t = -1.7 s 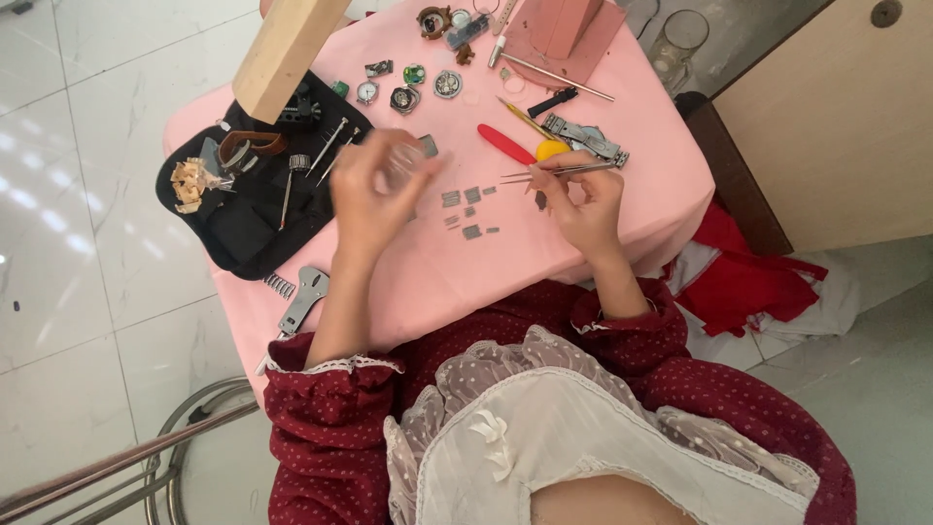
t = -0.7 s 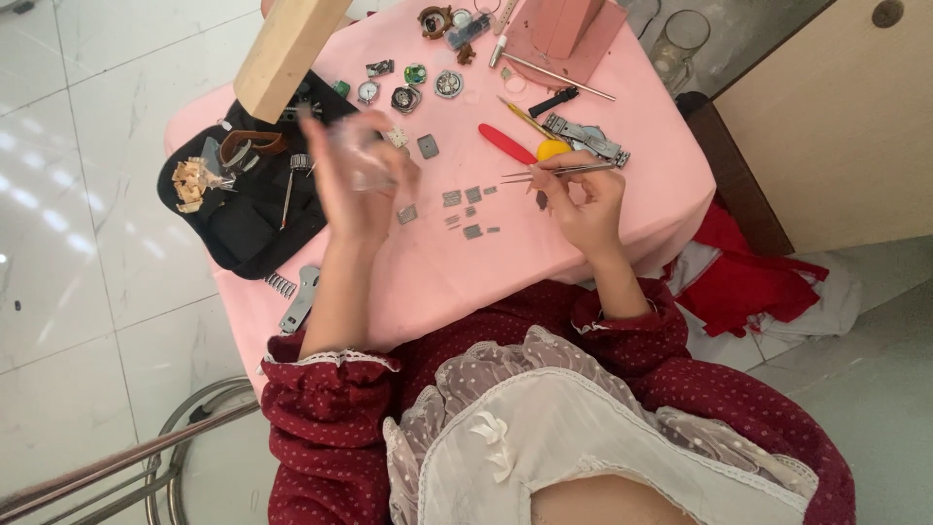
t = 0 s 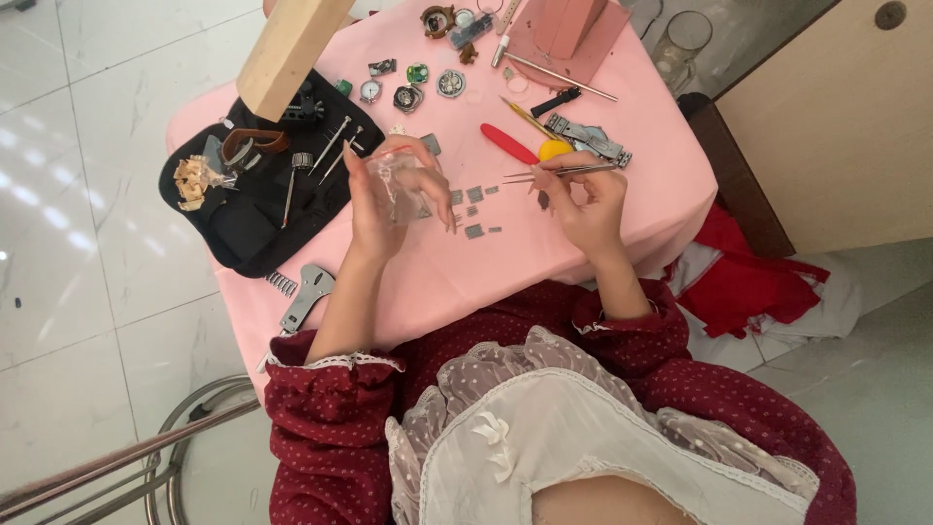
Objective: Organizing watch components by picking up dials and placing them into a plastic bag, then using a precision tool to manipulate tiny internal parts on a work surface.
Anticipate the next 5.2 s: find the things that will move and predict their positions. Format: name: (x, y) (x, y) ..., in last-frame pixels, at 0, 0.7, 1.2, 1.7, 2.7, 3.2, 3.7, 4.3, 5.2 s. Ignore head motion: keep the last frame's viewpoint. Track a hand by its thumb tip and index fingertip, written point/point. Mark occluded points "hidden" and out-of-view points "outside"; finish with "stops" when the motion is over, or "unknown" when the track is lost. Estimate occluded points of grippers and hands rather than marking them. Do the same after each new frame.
small clear plastic bag: (397, 187) (404, 170) (420, 179) (401, 163) (415, 154) (421, 175) (423, 184) (428, 194) (466, 212)
metal tweezers: (560, 172) (557, 174) (538, 178) (537, 179) (539, 185) (526, 194) (517, 201) (512, 203) (546, 197)
left hand: (337, 163)/(435, 162) (431, 168)/(422, 143) (459, 194)/(425, 165) (428, 149)/(411, 147) (432, 167)/(420, 137) (453, 188)/(429, 161) (454, 203)/(436, 175) (453, 213)/(437, 182) (484, 226)/(472, 195)
right hand: (534, 169)/(539, 167) (530, 175)/(534, 170) (515, 183)/(519, 179) (512, 186)/(514, 181) (514, 192)/(517, 183) (507, 203)/(508, 195) (505, 209)/(504, 202) (501, 209)/(502, 205) (520, 203)/(527, 198)

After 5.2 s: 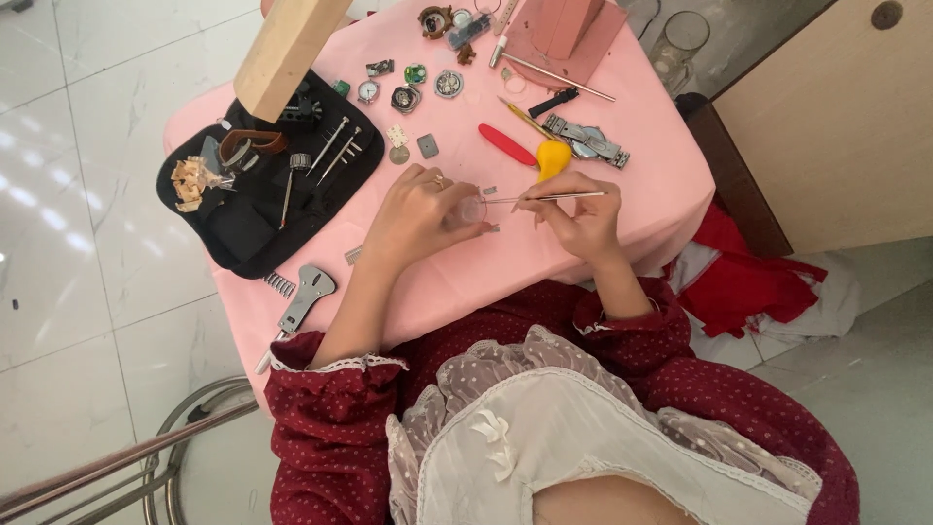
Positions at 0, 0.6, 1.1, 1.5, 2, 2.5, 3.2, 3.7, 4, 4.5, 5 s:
small clear plastic bag: (465, 211) (437, 192) (439, 194) (440, 194) (439, 194) (437, 192) (437, 192) (438, 191) (442, 193) (460, 204) (450, 199)
metal tweezers: (545, 197) (527, 198) (513, 204) (513, 204) (510, 204) (510, 205) (497, 205) (522, 193) (548, 195) (530, 205) (541, 195)
left hand: (483, 226)/(471, 195) (459, 204)/(445, 174) (461, 202)/(446, 175) (461, 206)/(447, 175) (460, 205)/(447, 175) (456, 204)/(446, 174) (458, 201)/(446, 173) (459, 202)/(445, 173) (465, 206)/(450, 176) (478, 220)/(467, 187) (472, 213)/(458, 181)
right hand: (519, 203)/(526, 197) (508, 203)/(511, 198) (500, 211)/(500, 205) (501, 211)/(502, 207) (501, 209)/(501, 206) (498, 212)/(498, 205) (482, 208)/(480, 204) (503, 195)/(501, 197) (522, 191)/(528, 191) (508, 205)/(516, 204) (514, 193)/(521, 189)

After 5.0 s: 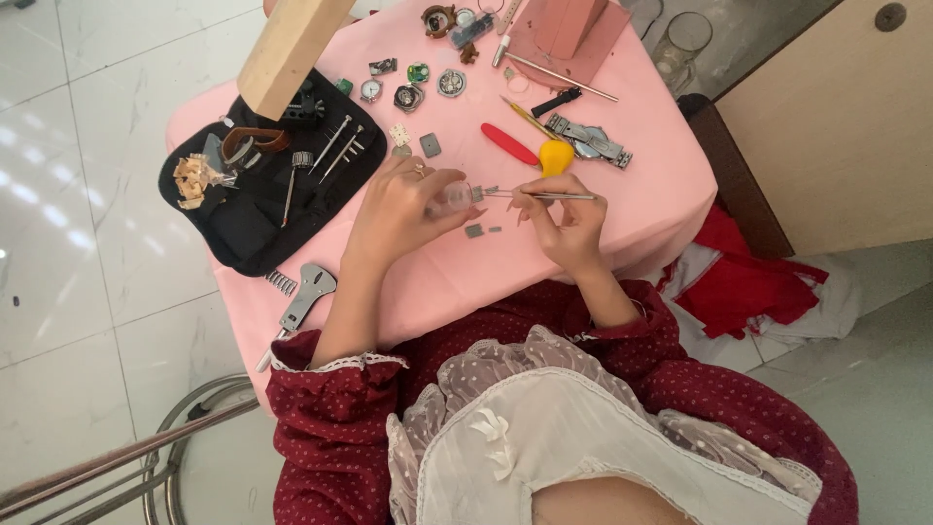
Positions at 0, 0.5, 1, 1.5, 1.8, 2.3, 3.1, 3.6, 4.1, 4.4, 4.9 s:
metal tweezers: (542, 195) (527, 188) (524, 187) (524, 187) (519, 191) (511, 197) (514, 197) (550, 200) (534, 204) (533, 194) (509, 198)
left hand: (473, 213)/(460, 180) (464, 206)/(454, 175) (463, 204)/(454, 175) (462, 202)/(452, 173) (460, 201)/(450, 173) (461, 201)/(450, 174) (460, 201)/(450, 174) (471, 209)/(458, 180) (480, 218)/(469, 188) (469, 209)/(456, 177) (459, 200)/(448, 172)
right hand: (516, 193)/(522, 190) (505, 188)/(509, 187) (501, 188)/(507, 188) (499, 189)/(505, 188) (499, 194)/(502, 193) (493, 201)/(495, 199) (495, 201)/(497, 200) (522, 196)/(530, 195) (506, 204)/(513, 203) (504, 197)/(512, 196) (494, 203)/(494, 200)

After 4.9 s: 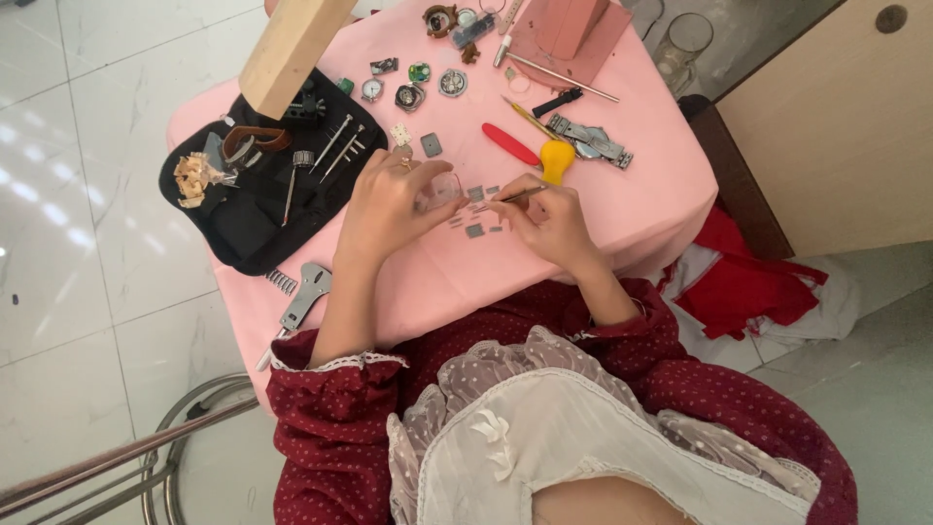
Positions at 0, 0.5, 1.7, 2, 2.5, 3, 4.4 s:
metal tweezers: (510, 198) (510, 201) (535, 193) (554, 197) (536, 190) (511, 197) (530, 185)
right hand: (495, 203)/(495, 201) (492, 207)/(495, 205) (511, 195)/(515, 195) (524, 194)/(530, 194) (508, 194)/(513, 191) (494, 200)/(495, 198) (513, 182)/(518, 184)

